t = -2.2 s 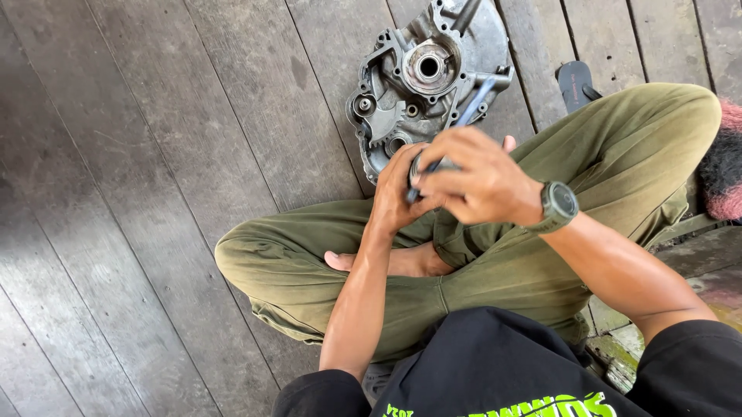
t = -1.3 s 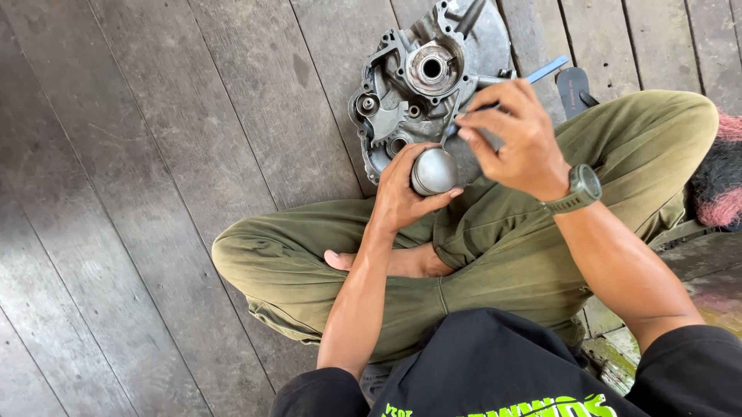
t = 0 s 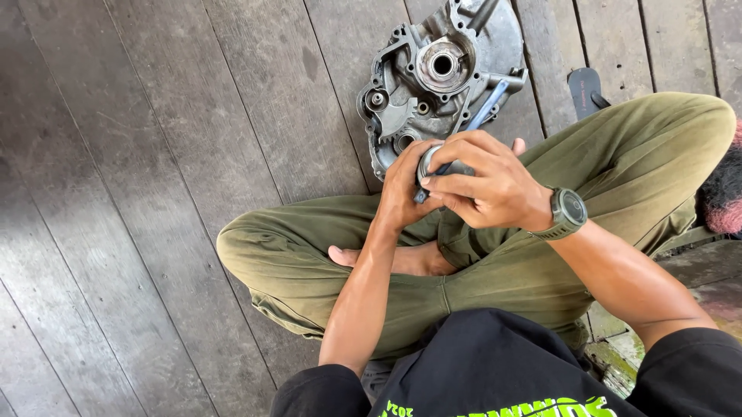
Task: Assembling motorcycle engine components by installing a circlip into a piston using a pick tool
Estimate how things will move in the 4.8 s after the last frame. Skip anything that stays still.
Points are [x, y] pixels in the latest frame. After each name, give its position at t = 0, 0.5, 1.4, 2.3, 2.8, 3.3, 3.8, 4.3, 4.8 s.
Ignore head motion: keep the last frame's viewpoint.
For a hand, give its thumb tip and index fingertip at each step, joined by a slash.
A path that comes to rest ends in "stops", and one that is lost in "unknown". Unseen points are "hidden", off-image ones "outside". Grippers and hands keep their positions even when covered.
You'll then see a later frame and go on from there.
blue-handled brush tool: [463, 140] [464, 141] [507, 102] [499, 106] [500, 104] [476, 125] [466, 140] [462, 144] [479, 120]
right hand: [432, 187]/[429, 186] [432, 187]/[431, 185] [460, 135]/[459, 133] [456, 143]/[455, 141] [457, 139]/[457, 142] [442, 168]/[441, 167] [437, 188]/[436, 183] [432, 190]/[428, 189] [440, 172]/[437, 171]

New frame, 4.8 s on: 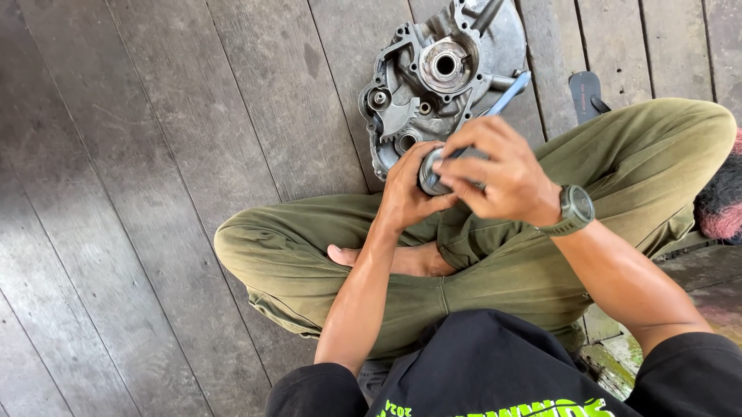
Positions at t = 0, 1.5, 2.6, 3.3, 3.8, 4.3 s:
blue-handled brush tool: [482, 119] [511, 101] [516, 99] [478, 133] [504, 111] [503, 110]
right hand: [442, 171]/[439, 170] [467, 133]/[466, 130] [471, 127]/[468, 124] [438, 180]/[438, 178] [462, 149]/[462, 150] [460, 150]/[458, 148]

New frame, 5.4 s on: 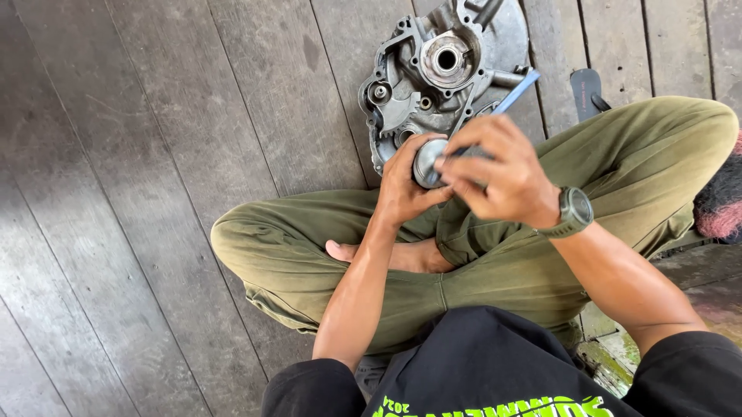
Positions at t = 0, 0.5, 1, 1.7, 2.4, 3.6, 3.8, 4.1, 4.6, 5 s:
gray metal piston: [436, 163] [437, 164] [432, 163] [426, 161] [417, 158] [420, 161] stops
blue-handled brush tool: [487, 119] [499, 109] [502, 107] [483, 124] [498, 103] [493, 106] stops
left hand: [462, 184]/[440, 139] [464, 188]/[440, 139] [462, 183]/[436, 135] [457, 176]/[425, 131] [437, 168]/[418, 122] [402, 156]/[425, 129] [400, 157]/[431, 125] stops
right hand: [443, 171]/[442, 168] [456, 149]/[453, 144] [460, 146]/[456, 140] [447, 164]/[442, 162] [467, 123]/[462, 119] [464, 129]/[459, 125] stops

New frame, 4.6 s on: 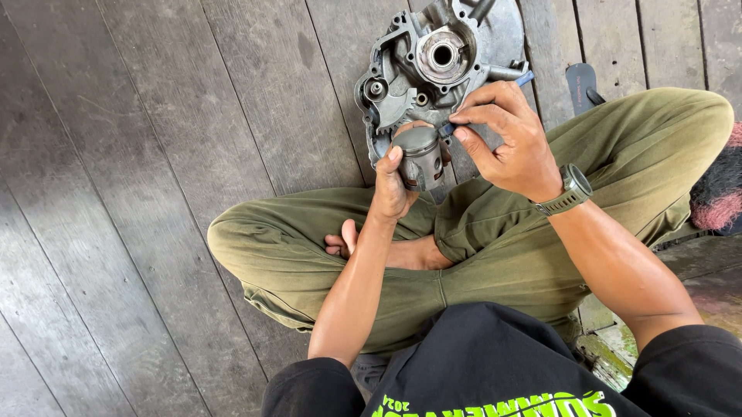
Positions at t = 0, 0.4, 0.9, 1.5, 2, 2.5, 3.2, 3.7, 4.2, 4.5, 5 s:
blue-handled brush tool: [487, 102] [489, 101] [491, 102] [483, 106] [477, 113] [481, 111] [475, 118] [474, 118] [464, 129] [465, 131] [473, 112]
left hand: [393, 148]/[426, 123] [397, 151]/[432, 123] [434, 158]/[428, 115] [390, 146]/[405, 105] [399, 145]/[401, 102] [381, 145]/[410, 109] [393, 148]/[419, 124] [393, 150]/[423, 130] [396, 154]/[415, 128] stops
right hand: [459, 124]/[453, 120] [459, 124]/[453, 120] [464, 129]/[459, 120] [452, 133]/[449, 125] [451, 138]/[446, 128] [456, 130]/[455, 119] [452, 133]/[453, 123] [452, 132]/[455, 124] [445, 146]/[445, 137] [442, 150]/[441, 140] [447, 134]/[448, 123]

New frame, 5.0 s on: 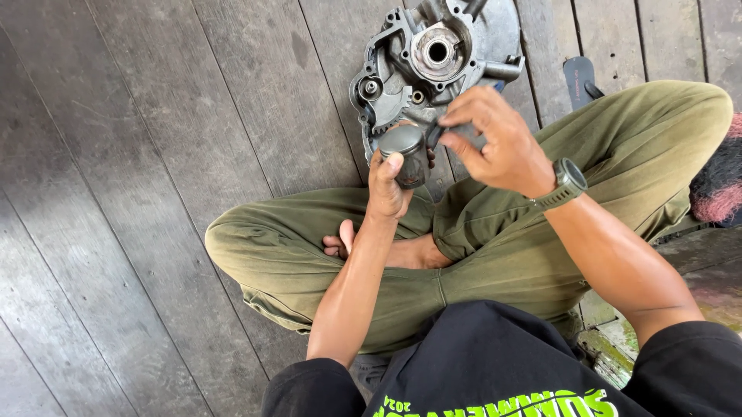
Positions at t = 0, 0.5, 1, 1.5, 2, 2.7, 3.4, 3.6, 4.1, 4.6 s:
blue-handled brush tool: [466, 111] [477, 106] [457, 122] [464, 123] [477, 101] [473, 109] [462, 120] [479, 106] [462, 121] [467, 114]
left hand: [394, 154]/[409, 125] [394, 152]/[412, 130] [394, 152]/[412, 132] [393, 153]/[416, 130] [397, 158]/[420, 133] [396, 156]/[419, 130] [397, 156]/[417, 134] [396, 155]/[420, 135] [392, 155]/[414, 131] [389, 158]/[410, 136]
right hand: [441, 134]/[442, 122] [445, 127]/[446, 118] [431, 151]/[430, 141] [445, 142]/[439, 132] [449, 132]/[446, 124] [451, 136]/[444, 127] [435, 153]/[433, 148] [443, 138]/[442, 131] [431, 149]/[428, 144] [434, 151]/[429, 146]

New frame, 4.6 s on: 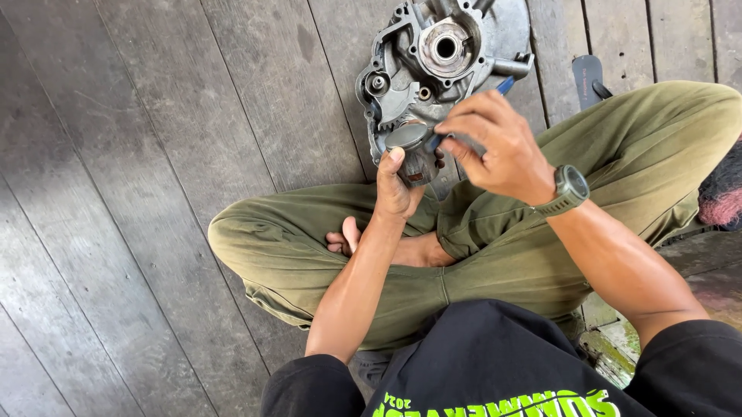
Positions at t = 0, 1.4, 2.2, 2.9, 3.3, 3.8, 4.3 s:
gray metal piston: [413, 154] [413, 157] [410, 157] [413, 153] [416, 147] [432, 144] [445, 132]
blue-handled brush tool: [471, 112] [469, 113] [476, 107] [477, 111] [478, 108] [513, 88] [514, 92]
left hand: [391, 156]/[412, 134] [395, 151]/[418, 130] [394, 151]/[418, 132] [391, 147]/[419, 130] [390, 139]/[423, 135] [403, 131]/[436, 128] [422, 122]/[454, 113]
right hand: [437, 150]/[432, 145] [441, 140]/[439, 132] [443, 134]/[442, 125] [441, 139]/[440, 133] [444, 136]/[445, 133] [472, 121]/[475, 118] [480, 123]/[483, 124]

